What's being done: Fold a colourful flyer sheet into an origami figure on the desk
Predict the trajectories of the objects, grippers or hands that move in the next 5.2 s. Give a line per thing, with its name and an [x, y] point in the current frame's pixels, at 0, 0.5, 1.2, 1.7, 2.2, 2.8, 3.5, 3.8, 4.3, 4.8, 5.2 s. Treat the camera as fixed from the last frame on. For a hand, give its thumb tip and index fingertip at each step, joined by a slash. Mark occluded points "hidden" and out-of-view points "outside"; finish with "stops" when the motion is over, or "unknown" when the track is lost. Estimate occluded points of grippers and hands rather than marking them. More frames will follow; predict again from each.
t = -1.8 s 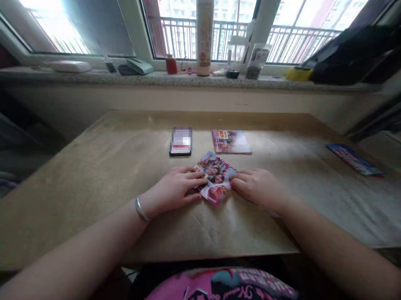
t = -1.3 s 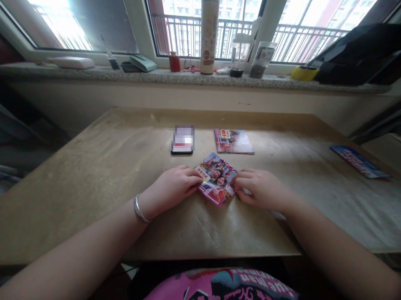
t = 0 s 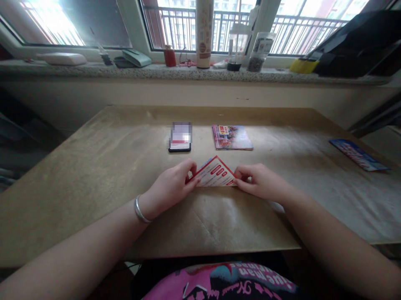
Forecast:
colourful square flyer sheet: [215, 174] [215, 174] [215, 175] [214, 175] [215, 178] [215, 180] [212, 173] [212, 171] [212, 170] [212, 164] [212, 164]
left hand: [197, 179]/[194, 174] [198, 177]/[205, 171] [202, 180]/[207, 172] [204, 180]/[208, 169] [206, 181]/[210, 172] [208, 182]/[211, 166] [208, 183]/[210, 172] [207, 182]/[207, 181] [204, 181]/[204, 180] [209, 170]/[206, 175] [211, 170]/[207, 173]
right hand: [235, 182]/[239, 186] [231, 177]/[225, 170] [229, 175]/[218, 171] [227, 172]/[216, 164] [225, 181]/[215, 175] [221, 184]/[214, 170] [219, 186]/[213, 180] [220, 183]/[217, 180] [222, 182]/[217, 179] [219, 169]/[217, 171] [216, 170]/[215, 171]

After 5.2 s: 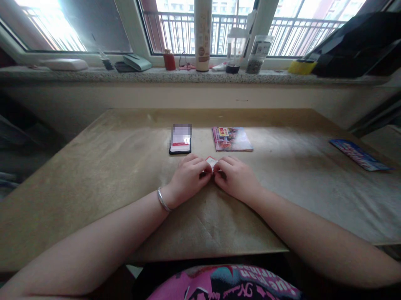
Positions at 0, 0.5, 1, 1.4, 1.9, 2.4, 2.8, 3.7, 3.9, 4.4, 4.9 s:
colourful square flyer sheet: [212, 166] [211, 169] [211, 169] [208, 167] [204, 165] [204, 165] [209, 169] [211, 169] [211, 170] [214, 169] [216, 168]
left hand: [211, 172]/[207, 176] [211, 178]/[209, 181] [204, 173]/[201, 175] [200, 169]/[195, 172] [196, 167]/[191, 170] [194, 167]/[191, 170] [202, 175]/[200, 176] [204, 175]/[202, 177] [204, 175]/[201, 177] [202, 173]/[198, 175] [194, 169]/[189, 171]
right hand: [217, 172]/[215, 173] [218, 180]/[216, 178] [223, 174]/[223, 175] [229, 169]/[228, 170] [236, 166]/[235, 167] [239, 164]/[238, 165] [217, 175]/[219, 178] [220, 176]/[220, 179] [222, 176]/[222, 179] [228, 174]/[228, 176] [232, 171]/[232, 174]

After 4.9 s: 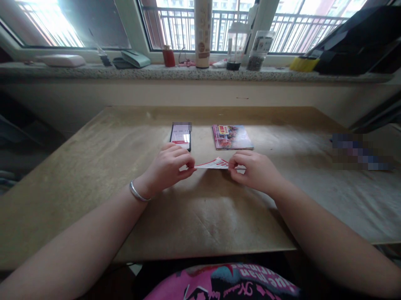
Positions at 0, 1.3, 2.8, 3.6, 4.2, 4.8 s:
colourful square flyer sheet: [217, 165] [213, 171] [217, 175] stops
left hand: [194, 166]/[189, 168] [203, 174]/[205, 171] [202, 181]/[205, 162] [209, 170]/[209, 168] [208, 173]/[211, 172] [204, 176]/[205, 176]
right hand: [233, 168]/[233, 172] [225, 180]/[225, 182] [224, 167]/[222, 167] [226, 168]/[228, 174] [217, 171]/[217, 174] [222, 169]/[221, 159]

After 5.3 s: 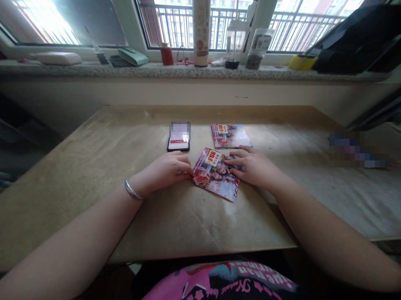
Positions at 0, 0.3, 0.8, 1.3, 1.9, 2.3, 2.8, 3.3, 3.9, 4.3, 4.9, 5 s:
left hand: [192, 176]/[193, 177] [189, 174]/[191, 177] [208, 189]/[217, 175] [204, 199]/[216, 178] [203, 185]/[214, 183] [200, 177]/[203, 179] [204, 180]/[209, 179] [204, 179]/[210, 166] [208, 183]/[212, 177] [209, 190]/[217, 173] [209, 188]/[217, 170] [209, 187]/[217, 169]
right hand: [231, 169]/[224, 162] [229, 174]/[223, 167] [224, 179]/[219, 174] [225, 184]/[216, 178] [229, 189]/[220, 186] [228, 180]/[224, 184] [229, 175]/[234, 181] [226, 177]/[232, 180] [229, 175]/[231, 178] [228, 174]/[229, 175] [228, 168]/[217, 164] [228, 168]/[216, 163]

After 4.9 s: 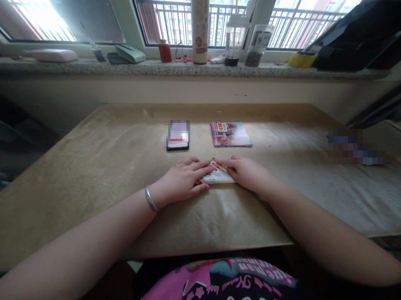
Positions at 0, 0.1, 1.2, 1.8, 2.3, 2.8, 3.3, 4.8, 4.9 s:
colourful square flyer sheet: [216, 173] [216, 173] [216, 173] [216, 174] [215, 175] [212, 175] [211, 177] [208, 186] [208, 186]
left hand: [208, 187]/[216, 169] [208, 186]/[216, 168] [208, 187]/[215, 168] [210, 185]/[216, 168] [208, 187]/[215, 172] [204, 175]/[197, 172] [206, 178]/[207, 163] [209, 179]/[207, 171] [210, 178]/[207, 170]
right hand: [227, 167]/[216, 163] [227, 167]/[215, 162] [226, 167]/[214, 161] [224, 167]/[214, 161] [220, 173]/[214, 162] [218, 173]/[217, 162] [216, 176]/[216, 165] [212, 182]/[213, 174] [213, 181]/[214, 174]

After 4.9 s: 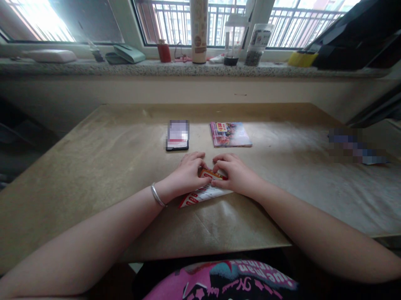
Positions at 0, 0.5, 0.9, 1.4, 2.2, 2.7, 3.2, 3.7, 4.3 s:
colourful square flyer sheet: [207, 187] [208, 188] [208, 188] [208, 189] [205, 182] [208, 177] [209, 174] stops
left hand: [209, 179]/[207, 171] [211, 180]/[207, 173] [212, 179]/[207, 172] [212, 181]/[209, 174] [210, 165]/[207, 170] [211, 161]/[210, 161] [211, 162]/[208, 162] stops
right hand: [212, 182]/[213, 174] [213, 183]/[213, 175] [214, 183]/[214, 175] [215, 182]/[217, 178] [213, 171]/[212, 171] [214, 167]/[213, 166] [214, 164]/[213, 163] [213, 165]/[212, 163] [215, 164]/[214, 165]

